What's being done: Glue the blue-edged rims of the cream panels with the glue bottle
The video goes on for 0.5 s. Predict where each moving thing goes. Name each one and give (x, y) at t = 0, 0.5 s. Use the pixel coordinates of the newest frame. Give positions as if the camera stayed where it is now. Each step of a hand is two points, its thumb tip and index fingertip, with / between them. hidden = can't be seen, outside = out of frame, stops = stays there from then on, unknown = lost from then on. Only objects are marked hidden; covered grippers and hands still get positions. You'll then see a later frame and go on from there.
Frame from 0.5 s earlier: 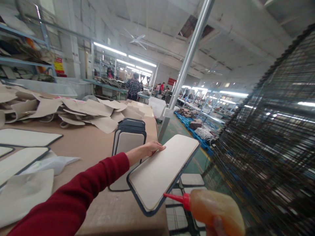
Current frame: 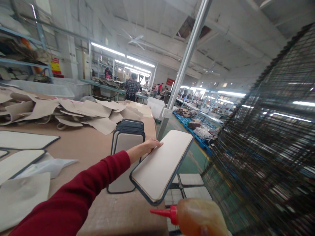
blue-edged cream panel: (162, 165) (163, 182)
left hand: (168, 146)/(162, 147) (172, 158)/(167, 159)

